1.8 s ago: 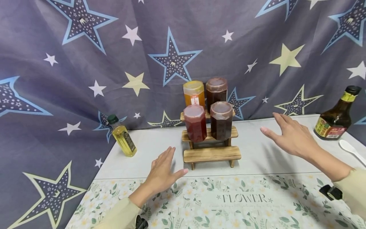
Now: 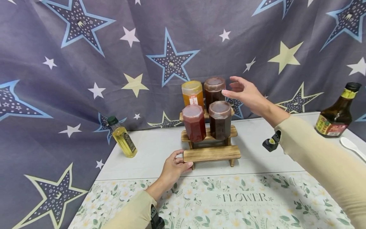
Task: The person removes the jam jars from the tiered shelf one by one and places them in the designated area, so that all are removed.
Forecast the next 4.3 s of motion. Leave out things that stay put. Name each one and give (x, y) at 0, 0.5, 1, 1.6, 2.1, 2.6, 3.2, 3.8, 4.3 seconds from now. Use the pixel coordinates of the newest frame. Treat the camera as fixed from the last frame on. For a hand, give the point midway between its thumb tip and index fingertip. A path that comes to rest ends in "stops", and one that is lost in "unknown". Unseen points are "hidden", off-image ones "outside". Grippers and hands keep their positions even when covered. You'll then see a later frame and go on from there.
dark reddish-brown jam jar: (215, 92) (215, 92) (214, 91) (236, 86) (263, 96) (267, 110) (263, 122) stops
right hand: (223, 85) (210, 86) (208, 86) (230, 76) (257, 86) (261, 101) (257, 113) (258, 117) (259, 117)

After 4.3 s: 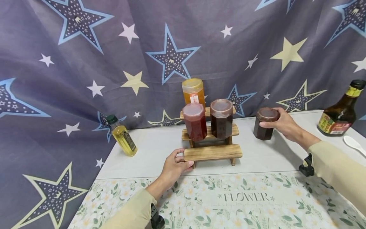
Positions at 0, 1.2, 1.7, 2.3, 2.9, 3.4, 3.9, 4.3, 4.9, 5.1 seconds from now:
orange jam jar with label: (193, 93) (193, 93) (193, 93) (194, 92) (193, 92) (197, 89) (215, 79) (228, 77) (256, 80) (268, 81)
right hand: (261, 115) (228, 81) (202, 81) (187, 87) (185, 90) (188, 82) (207, 70) (221, 69) (250, 71) (262, 72)

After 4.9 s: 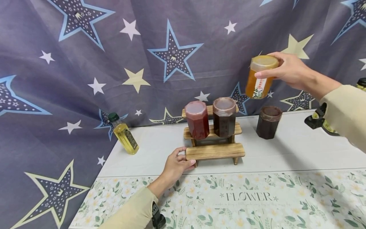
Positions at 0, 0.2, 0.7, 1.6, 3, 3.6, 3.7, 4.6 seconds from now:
orange jam jar with label: (260, 78) (272, 79) (299, 91) (298, 118) (300, 122) stops
right hand: (255, 69) (267, 70) (293, 82) (294, 110) (297, 94) (265, 91) (257, 93) (218, 109)

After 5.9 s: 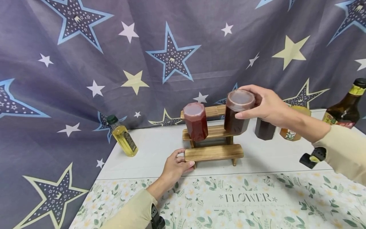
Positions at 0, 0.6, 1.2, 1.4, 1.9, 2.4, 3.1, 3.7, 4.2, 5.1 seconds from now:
blackish jam jar: (238, 113) (268, 123) (274, 136) (274, 139) (274, 142) stops
right hand: (232, 104) (263, 114) (269, 128) (269, 130) (270, 133) (271, 134) (264, 112) (225, 109) (195, 112) (188, 112)

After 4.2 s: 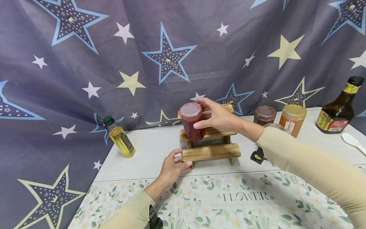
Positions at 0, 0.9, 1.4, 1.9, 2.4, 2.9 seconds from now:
red jam jar: (193, 122) (193, 122) (208, 122) (245, 113) (297, 102) (322, 121)
right hand: (191, 112) (184, 113) (200, 114) (239, 104) (291, 93) (315, 110)

